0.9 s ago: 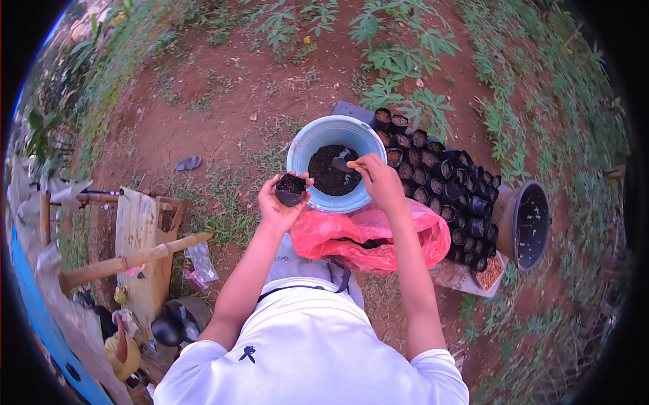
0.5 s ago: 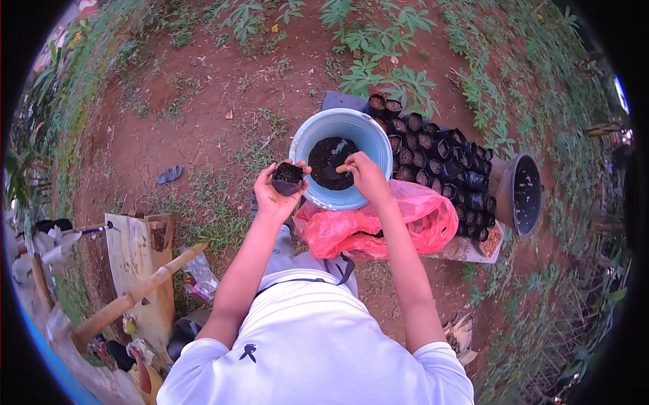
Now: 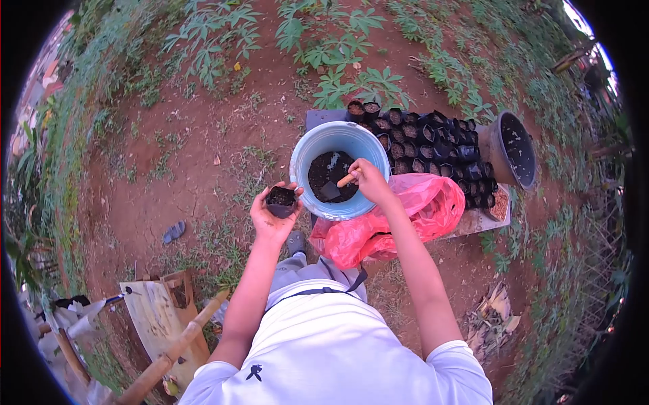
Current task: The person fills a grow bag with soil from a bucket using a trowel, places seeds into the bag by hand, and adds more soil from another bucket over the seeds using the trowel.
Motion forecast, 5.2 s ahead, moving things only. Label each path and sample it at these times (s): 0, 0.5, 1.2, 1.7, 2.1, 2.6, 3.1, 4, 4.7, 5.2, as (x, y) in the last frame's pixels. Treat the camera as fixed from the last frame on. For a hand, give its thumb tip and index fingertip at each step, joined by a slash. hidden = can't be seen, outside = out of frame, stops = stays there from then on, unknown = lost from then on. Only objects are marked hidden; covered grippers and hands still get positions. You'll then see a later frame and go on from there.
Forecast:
small trowel with wooden handle: (339, 184) (343, 181) (346, 164) (357, 151) (347, 154) (328, 160) (365, 142) (337, 175) (343, 184) (342, 183)
small black grow bag: (281, 201) (271, 204) (276, 198) (295, 190) (302, 189) (300, 189) (301, 187) (296, 212) (301, 220) (298, 224)
left hand: (265, 189)/(283, 183) (255, 193)/(272, 186) (259, 187)/(278, 179) (280, 177)/(298, 172) (288, 174)/(305, 168) (284, 173)/(304, 165) (286, 174)/(305, 168) (279, 203)/(296, 193) (284, 212)/(299, 201) (280, 217)/(296, 204)
right hand: (353, 172)/(352, 172) (358, 162)/(356, 164) (370, 143)/(366, 147) (388, 128)/(383, 131) (379, 125)/(375, 130) (353, 138)/(350, 136) (395, 141)/(394, 135) (344, 163)/(342, 163) (350, 163)/(350, 165) (356, 158)/(353, 162)

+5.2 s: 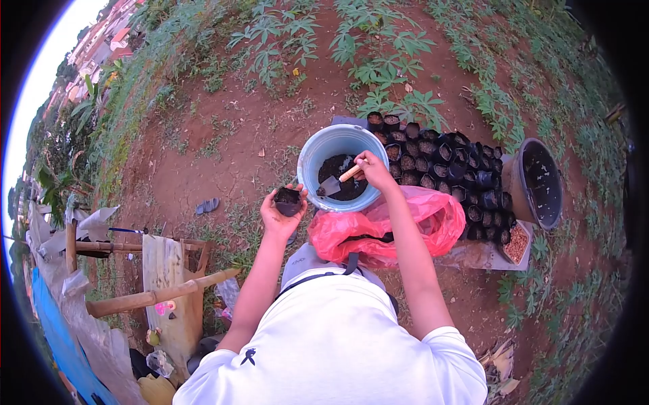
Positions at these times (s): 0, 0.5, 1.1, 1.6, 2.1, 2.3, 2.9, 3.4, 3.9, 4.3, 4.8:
small trowel with wooden handle: (341, 179) (356, 165) (361, 149) (342, 145) (322, 132) (319, 139) (316, 167) (322, 164) (351, 150) (348, 166) (338, 173)
small black grow bag: (287, 201) (289, 189) (310, 175) (310, 170) (312, 166) (306, 166) (308, 178) (311, 183) (304, 186) (293, 191) (284, 187)
left hand: (273, 191)/(290, 185) (274, 177)/(293, 171) (298, 160)/(318, 157) (295, 154)/(320, 150) (296, 149)/(323, 145) (291, 149)/(318, 144) (293, 157)/(321, 153) (295, 162)/(324, 158) (287, 163)/(318, 161) (274, 169)/(302, 165) (267, 171)/(291, 164)
right hand: (357, 158)/(355, 162) (378, 146)/(375, 148) (393, 131)/(388, 133) (370, 126)/(367, 129) (345, 141)/(342, 131) (349, 151)/(346, 138) (336, 170)/(334, 162) (346, 158)/(345, 150) (375, 160)/(374, 148) (357, 160)/(356, 157) (343, 158)/(343, 158)

